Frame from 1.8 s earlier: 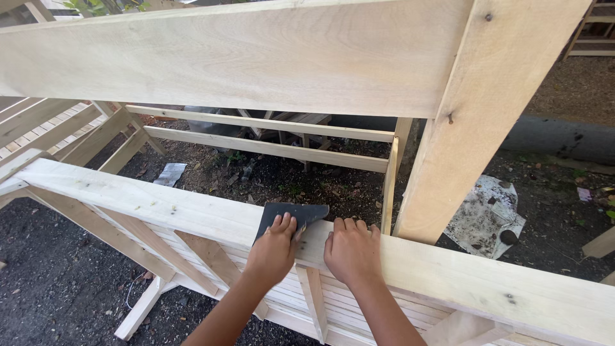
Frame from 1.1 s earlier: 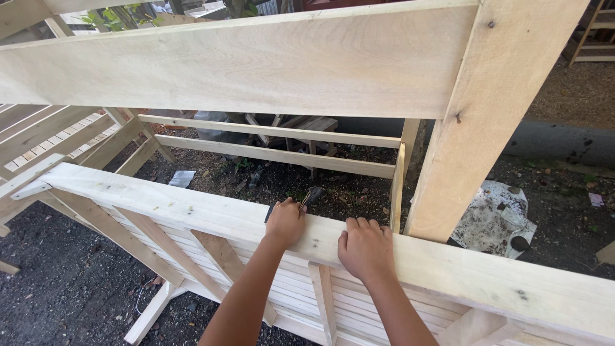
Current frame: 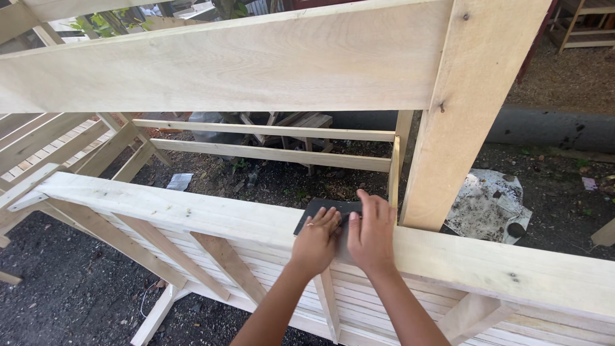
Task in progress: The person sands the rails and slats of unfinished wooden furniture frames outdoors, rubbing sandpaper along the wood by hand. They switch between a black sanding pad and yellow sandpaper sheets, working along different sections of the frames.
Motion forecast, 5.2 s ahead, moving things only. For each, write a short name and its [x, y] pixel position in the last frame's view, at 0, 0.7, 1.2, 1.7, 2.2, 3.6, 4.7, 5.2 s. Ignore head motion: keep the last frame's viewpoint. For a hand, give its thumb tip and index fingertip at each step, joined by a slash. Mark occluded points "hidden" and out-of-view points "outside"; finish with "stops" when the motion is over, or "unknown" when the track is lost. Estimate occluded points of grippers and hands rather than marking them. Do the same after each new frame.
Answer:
black sandpaper with yellow backing: [330, 213] [267, 196] [299, 200] [337, 226] [428, 251] [336, 242] [394, 246] [417, 268]
left hand: [333, 223]/[331, 208] [275, 196]/[273, 203] [296, 204]/[296, 204] [344, 251]/[342, 228] [421, 282]/[428, 252] [364, 267]/[361, 235] [440, 261]/[428, 237] [401, 245]/[410, 241]
right hand: [354, 213]/[358, 191] [363, 221]/[359, 213] [365, 220]/[361, 212] [374, 221]/[365, 219] [579, 256]/[556, 245] [484, 255]/[473, 246] [559, 287]/[541, 275] [459, 254]/[454, 231]

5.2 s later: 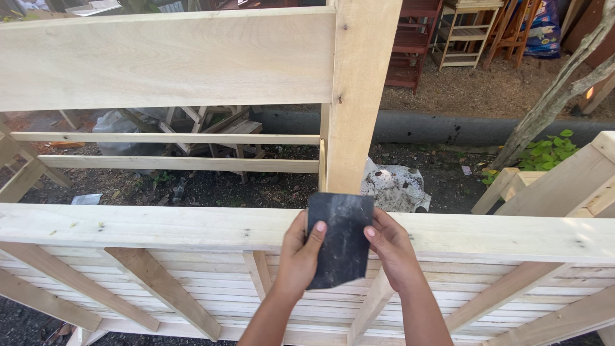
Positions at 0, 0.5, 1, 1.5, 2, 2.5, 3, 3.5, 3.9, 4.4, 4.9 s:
black sandpaper with yellow backing: [339, 239] [403, 228] [376, 229] [397, 253] [380, 245] [318, 239] [360, 231] [413, 241] [439, 257] [419, 235] [385, 241]
left hand: [324, 220]/[331, 217] [276, 207]/[272, 203] [278, 222]/[272, 226] [274, 225]/[272, 227] [274, 228]/[271, 228] [274, 225]/[271, 227] [274, 219]/[271, 219] [273, 218]/[270, 220] [274, 224]/[270, 225] [274, 226]/[271, 228] [274, 229]/[271, 230]
right hand: [370, 222]/[366, 205] [376, 230]/[374, 219] [354, 232]/[354, 221] [366, 247]/[365, 231] [354, 254]/[354, 236] [315, 253]/[310, 235] [343, 240]/[338, 223] [374, 239]/[377, 225] [405, 255]/[408, 239] [377, 235]/[380, 226] [358, 239]/[364, 226]

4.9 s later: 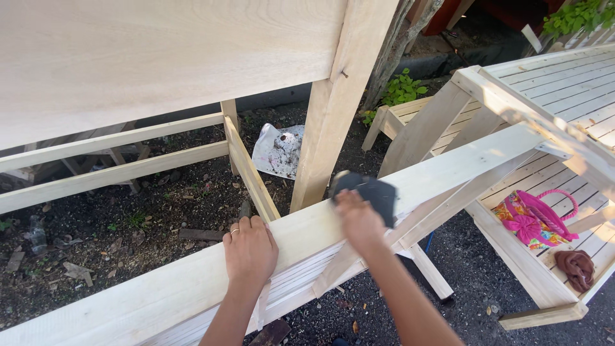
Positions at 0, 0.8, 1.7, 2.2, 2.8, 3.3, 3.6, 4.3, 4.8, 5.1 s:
black sandpaper with yellow backing: [365, 196] [395, 192] [356, 216] [299, 239] [359, 215] [474, 195] [365, 193] [416, 172] [396, 175] [411, 173]
left hand: [265, 227]/[259, 230] [254, 215]/[250, 219] [251, 209]/[248, 213] [244, 210]/[247, 207] [320, 212]/[325, 203] [325, 196]/[329, 188] [337, 197]/[344, 185] [345, 182]/[354, 173] [383, 171]/[385, 152] [366, 173]/[371, 156]
right hand: [343, 203]/[341, 190] [377, 205]/[371, 201] [358, 204]/[363, 199] [289, 242]/[292, 236] [386, 193]/[383, 189] [485, 176]/[487, 184] [349, 201]/[350, 188] [388, 182]/[389, 170] [372, 198]/[373, 183] [380, 183]/[377, 167]

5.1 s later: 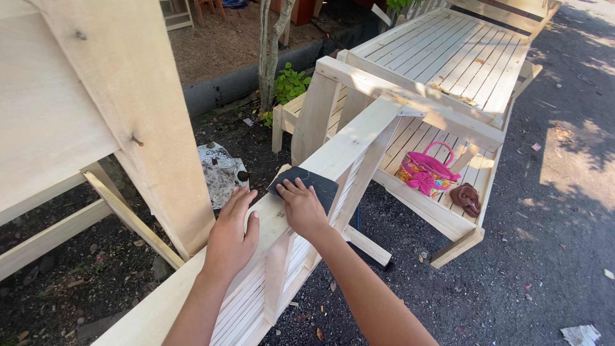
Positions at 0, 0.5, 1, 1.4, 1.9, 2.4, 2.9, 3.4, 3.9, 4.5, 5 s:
black sandpaper with yellow backing: [306, 188] [297, 193] [318, 176] [313, 178] [289, 192] [290, 203] [282, 196] [285, 191] [311, 177] stops
left hand: [253, 214]/[253, 191] [228, 233]/[230, 201] [249, 232]/[245, 212] [268, 221]/[260, 201] [248, 207]/[248, 206] [233, 211]/[233, 198] [235, 211]/[236, 196] [233, 212]/[235, 197] [257, 201]/[255, 200] [255, 197]/[251, 198] [258, 207]/[247, 199]
right hand: [279, 210]/[270, 194] [277, 209]/[273, 191] [314, 173]/[314, 162] [297, 191]/[294, 177] [276, 215]/[265, 200] [266, 221]/[257, 207] [262, 216]/[257, 203] [269, 205]/[263, 194] [288, 186]/[284, 173] stops

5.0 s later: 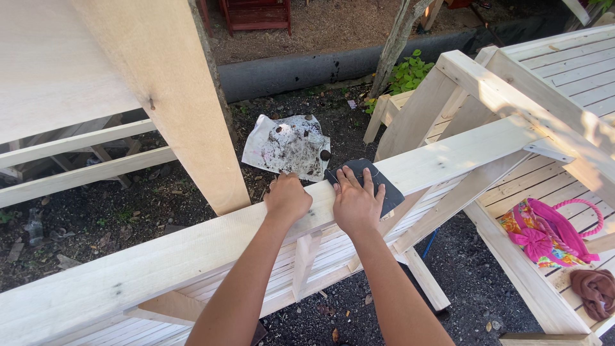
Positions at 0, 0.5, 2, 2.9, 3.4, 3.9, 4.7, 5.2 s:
black sandpaper with yellow backing: [365, 186] [350, 204] [331, 206] [330, 203] [378, 189] [345, 206] [342, 192] [338, 191]
left hand: [300, 195]/[294, 184] [281, 199]/[279, 198] [276, 204]/[277, 186] [275, 206]/[277, 186] [273, 205]/[274, 182] [271, 204]/[270, 177] [276, 200]/[278, 180] [212, 231]/[212, 217]
right hand: [338, 188]/[340, 173] [320, 213]/[320, 190] [308, 218]/[303, 197] [308, 219]/[302, 201] [348, 198]/[346, 179] [334, 221]/[329, 203] [323, 206]/[320, 186] [314, 206]/[314, 182]

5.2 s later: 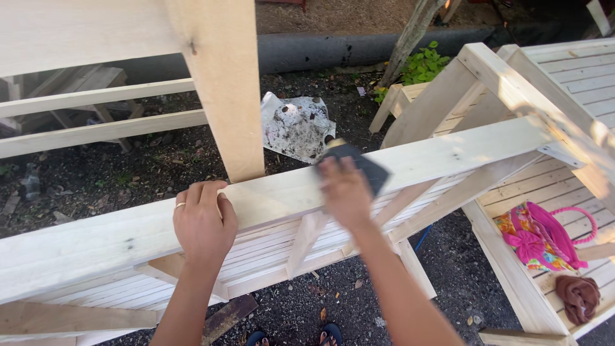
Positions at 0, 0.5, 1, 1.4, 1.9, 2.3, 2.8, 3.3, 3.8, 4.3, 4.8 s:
black sandpaper with yellow backing: [352, 171] [354, 176] [338, 197] [405, 189] [413, 190] [424, 168] [397, 162] [361, 166] [357, 162] [319, 171] [335, 171]
left hand: [226, 197]/[227, 182] [227, 196]/[220, 184] [224, 193]/[220, 185] [224, 194]/[220, 187] [219, 195]/[216, 188] [218, 195]/[217, 188] [221, 195]/[218, 187] [222, 195]/[219, 186] [224, 196]/[221, 186] [226, 197]/[221, 184] [291, 190]/[286, 165]
right hand: [326, 184]/[328, 160] [328, 193]/[327, 178] [319, 214]/[315, 190] [373, 190]/[370, 168] [378, 192]/[381, 174] [398, 169]/[397, 157] [376, 171]/[373, 151] [344, 183]/[338, 160] [336, 176]/[331, 156] [304, 191]/[297, 175] [311, 187]/[308, 170]

